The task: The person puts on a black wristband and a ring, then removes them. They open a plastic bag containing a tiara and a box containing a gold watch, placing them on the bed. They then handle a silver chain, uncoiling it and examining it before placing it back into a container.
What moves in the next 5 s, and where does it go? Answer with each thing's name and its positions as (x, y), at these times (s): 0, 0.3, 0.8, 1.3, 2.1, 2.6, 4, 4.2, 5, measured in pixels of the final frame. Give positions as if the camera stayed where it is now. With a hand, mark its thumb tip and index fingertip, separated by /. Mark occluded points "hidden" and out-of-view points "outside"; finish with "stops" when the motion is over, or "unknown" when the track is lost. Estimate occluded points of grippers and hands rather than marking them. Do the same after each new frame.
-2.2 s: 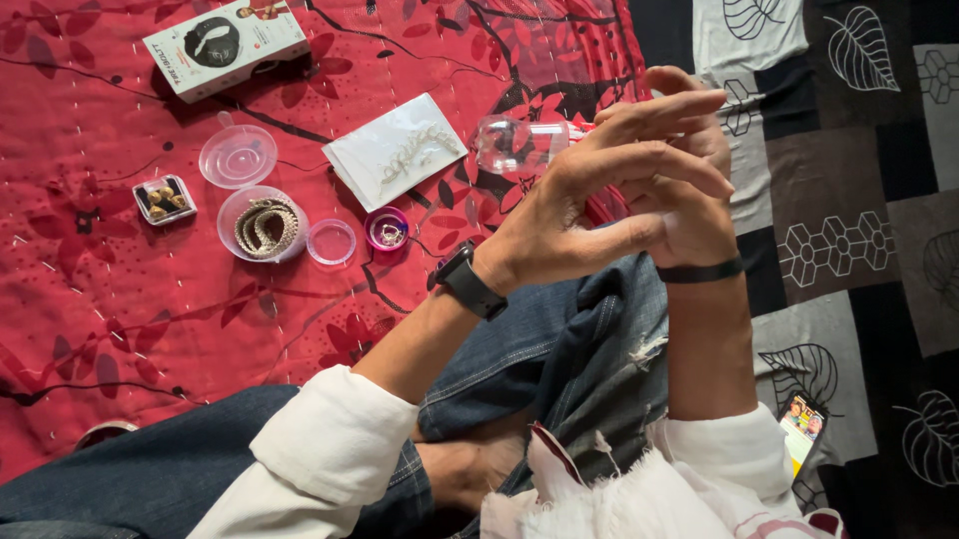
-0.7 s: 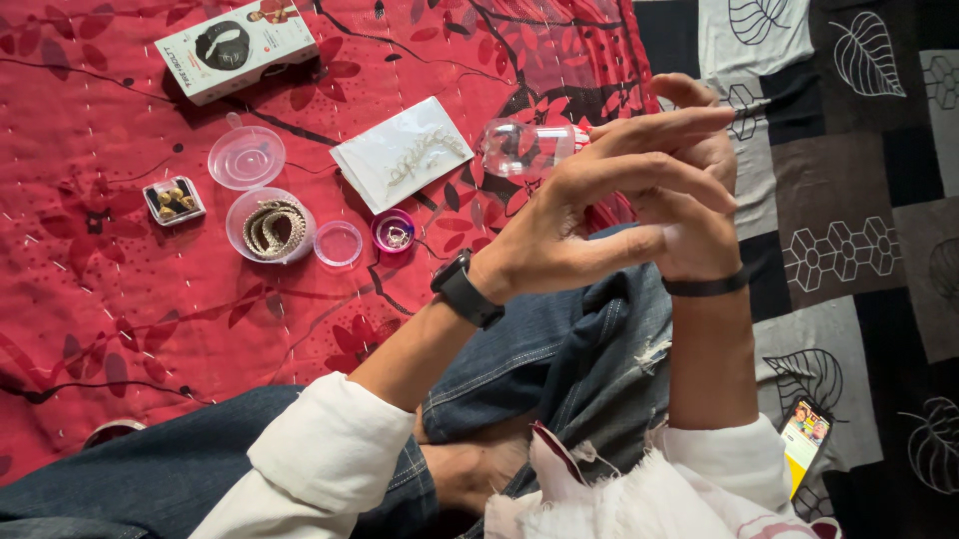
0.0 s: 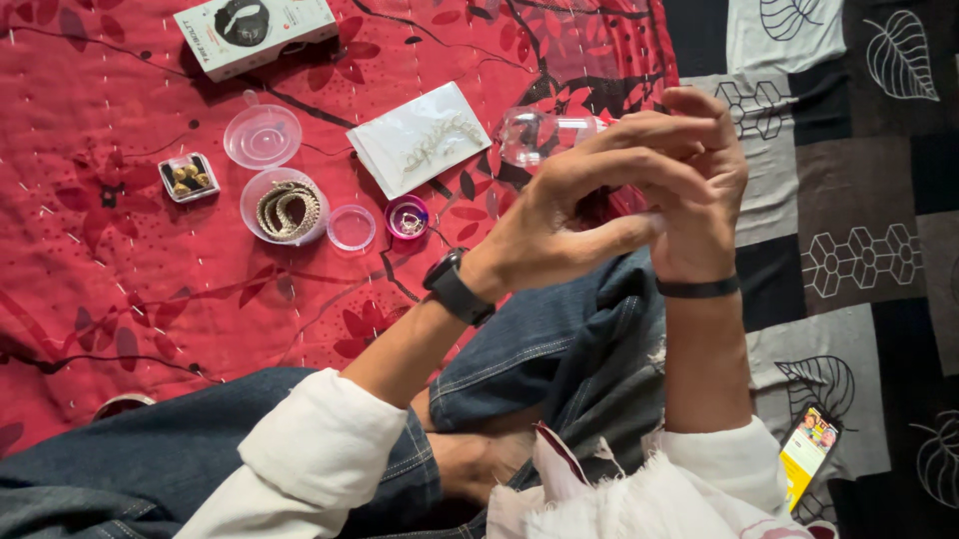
translucent white plastic bag: (418, 139) (418, 139) (418, 139) (418, 139) (389, 150) (378, 128) (358, 172) (366, 170) (351, 184)
pink card with silver tiara necklace and earrings: (432, 139) (432, 139) (432, 139) (432, 139) (397, 151) (382, 128) (363, 173) (371, 170) (356, 185)
left hand: (650, 237)/(685, 207) (591, 250)/(624, 224) (520, 281)/(550, 249) (512, 237)/(532, 207) (373, 175)/(352, 102) (350, 163)/(330, 106) (352, 171)/(335, 138) (341, 186)/(323, 141) (361, 200)/(328, 154)
right hand: (636, 161)/(672, 100) (593, 170)/(623, 117) (551, 208)/(557, 159) (554, 176)/(555, 137) (421, 175)/(379, 92) (405, 137)/(395, 118) (375, 163)/(363, 140) (391, 144)/(383, 111) (378, 195)/(376, 182)

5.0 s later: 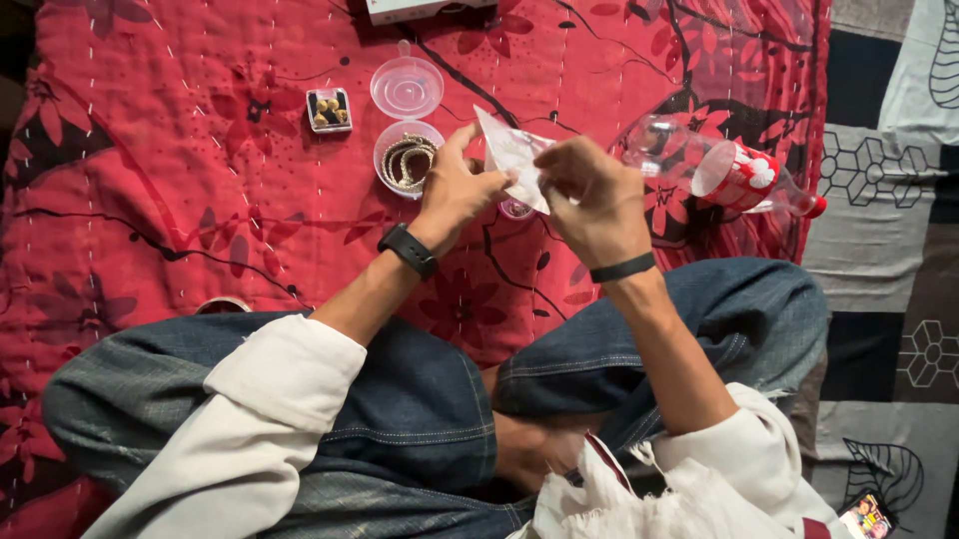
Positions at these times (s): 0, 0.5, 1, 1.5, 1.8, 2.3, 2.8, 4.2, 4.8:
translucent white plastic bag: (514, 159) (525, 145) (536, 147) (540, 126) (551, 130) (536, 128) (490, 111) (460, 170) (468, 183)
pink card with silver tiara necklace and earrings: (517, 160) (528, 147) (541, 147) (549, 127) (563, 130) (591, 123) (619, 103) (534, 157) (547, 147)
left hand: (511, 176)/(487, 124) (516, 164)/(485, 117) (520, 170)/(494, 110) (489, 112)/(480, 85) (496, 117)/(498, 112) (478, 108)/(484, 107) (440, 89)/(442, 92) (481, 180)/(486, 156) (500, 191)/(478, 141)
right hand: (545, 175)/(549, 162) (523, 174)/(561, 143) (563, 150)/(574, 92) (591, 139)/(617, 83) (599, 138)/(629, 84) (608, 137)/(637, 92) (653, 118)/(679, 83) (584, 175)/(591, 135) (584, 165)/(603, 122)

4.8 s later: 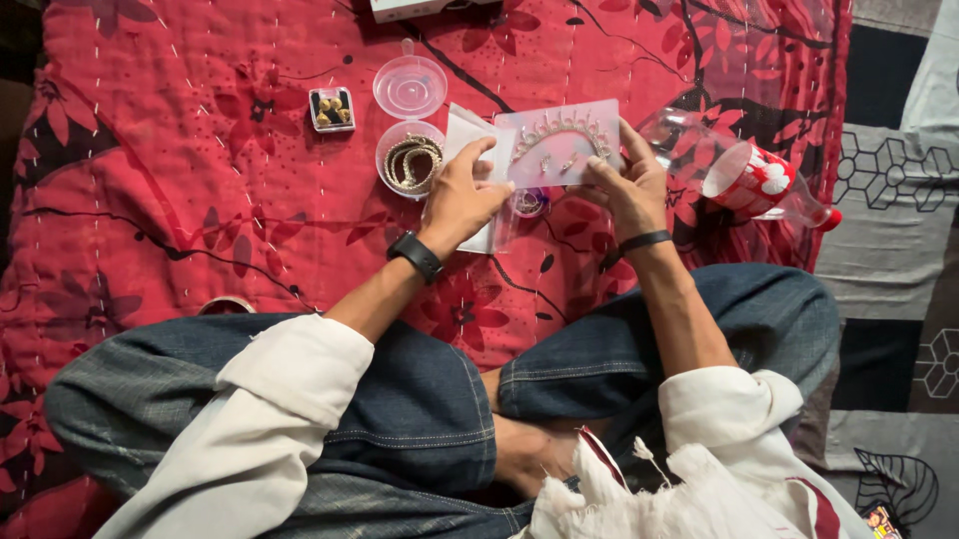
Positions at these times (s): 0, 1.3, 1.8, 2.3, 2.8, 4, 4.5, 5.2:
pink card with silver tiara necklace and earrings: (557, 145) (557, 166) (557, 161) (555, 156) (573, 144) (555, 106) (532, 99) (513, 75)
white printed smartwatch box lid: (427, 7) (427, 7) (427, 7) (427, 7) (427, 7) (427, 7) (427, 7) outside
left hand: (509, 189)/(489, 139) (516, 162)/(515, 165) (511, 165)/(509, 155) (512, 165)/(503, 135) (528, 173)/(520, 161) (497, 124)/(484, 92) (515, 133)/(486, 74) (501, 94)/(496, 48)
right hand: (596, 164)/(615, 121) (613, 168)/(603, 133) (617, 166)/(610, 128) (613, 159)/(612, 124) (598, 154)/(595, 125) (616, 95)/(624, 51) (598, 85)/(609, 32) outside

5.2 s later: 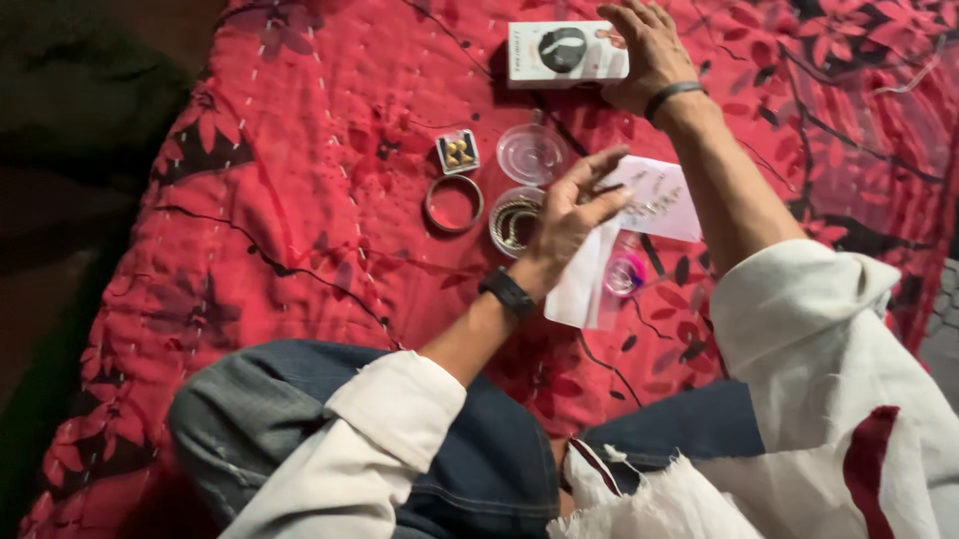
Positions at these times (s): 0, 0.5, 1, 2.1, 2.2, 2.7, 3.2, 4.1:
white printed smartwatch box lid: (568, 54) (575, 90) (676, 202) (767, 246) (762, 262) (703, 241) (687, 245) (713, 253)
left hand: (627, 192)/(625, 149) (603, 162)/(578, 136) (644, 195)/(630, 149) (634, 178)/(654, 176) (628, 176)/(668, 187) (636, 187)/(580, 151) (650, 188)/(609, 179) (674, 192)/(672, 188)
right hand: (608, 86)/(605, 12) (596, 140)/(622, 65) (630, 222)/(689, 172) (689, 228)/(806, 174) (675, 241)/(776, 187) (667, 247)/(730, 225) (670, 267)/(724, 227) (664, 272)/(701, 257)

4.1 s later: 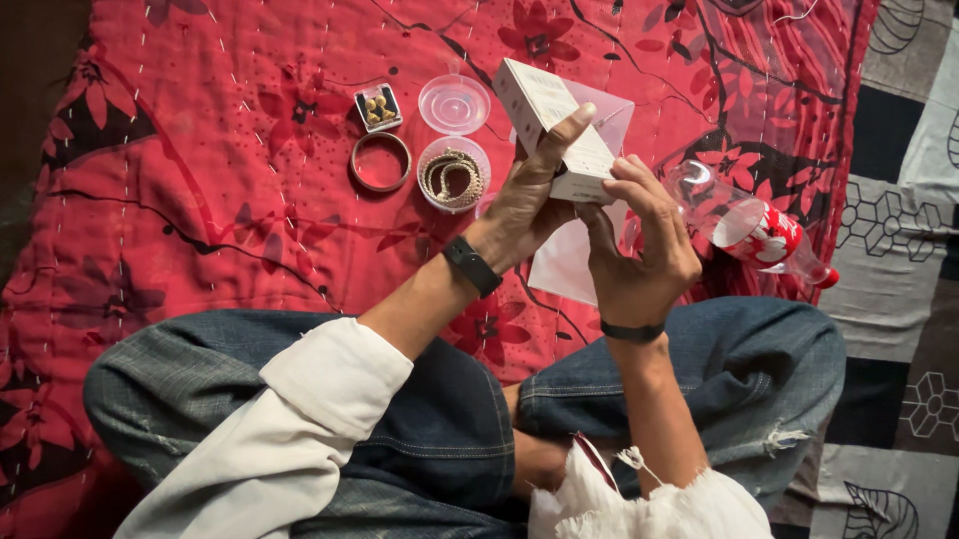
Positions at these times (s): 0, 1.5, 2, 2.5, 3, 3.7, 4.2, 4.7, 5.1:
white printed smartwatch box lid: (557, 129) (574, 153) (569, 163) (560, 186) (547, 181) (541, 181) (548, 180) stops
left hand: (584, 118)/(589, 119) (569, 136)/(597, 151) (546, 123)/(579, 115) (549, 120)/(593, 130) (545, 121)/(579, 122) (555, 118)/(576, 85) (562, 114)/(576, 94) (574, 119)/(581, 84) (573, 119)/(577, 80)
right hand: (584, 204)/(613, 182) (569, 245)/(585, 242) (555, 235)/(598, 170) (539, 222)/(603, 120) (540, 195)/(600, 108) (590, 110)/(605, 100) (612, 125)/(612, 123) (609, 128)/(618, 122) (615, 136)/(617, 116)

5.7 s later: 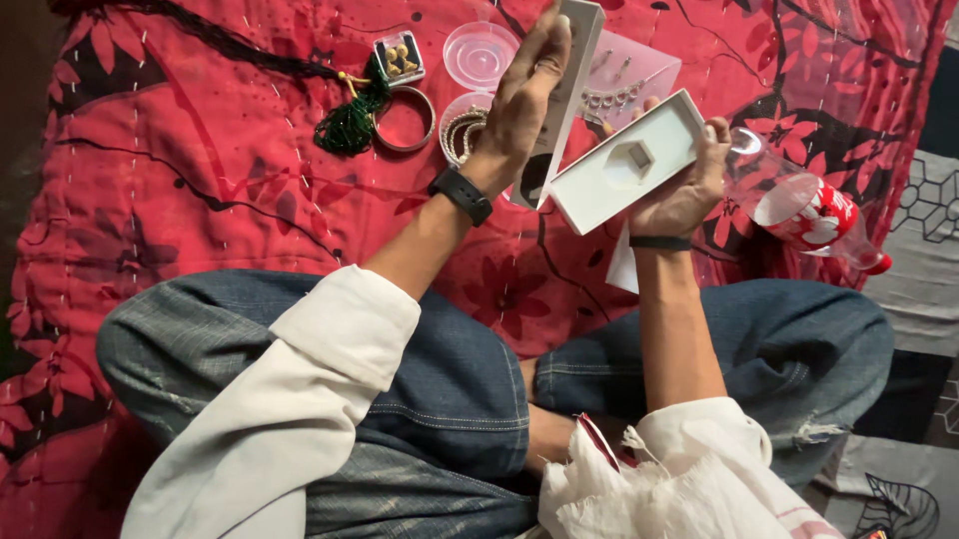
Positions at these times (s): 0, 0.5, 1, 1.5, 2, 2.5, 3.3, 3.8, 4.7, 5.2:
white printed smartwatch box lid: (554, 102) (529, 92) (536, 131) (541, 161) (541, 161) (541, 161) (541, 161) (541, 161) (541, 161) (542, 147)
white box base with insert: (626, 162) (633, 195) (626, 218) stops
gold wristwatch: hidden (584, 137) (583, 126) (638, 143) (643, 151) (649, 136) (618, 124) (587, 111) (601, 66) (601, 53)
left hand: (555, 36)/outside (554, 41)/(547, 53) (534, 101)/(506, 4) (590, 102)/(601, 92) (624, 147)/(644, 100) (620, 124)/(636, 94) (596, 110)/(599, 89) (537, 63)/(525, 35) (546, 88)/(545, 48) (547, 124)/(544, 102)
right hand: (711, 130)/(710, 118) (702, 136)/(702, 128) (572, 155)/(589, 153) (625, 175)/(626, 161) (609, 208)/(624, 200) (641, 148)/(636, 156) (638, 129)/(624, 130) (626, 150)/(629, 122) (662, 78)/(665, 50) (666, 70)/(674, 38)

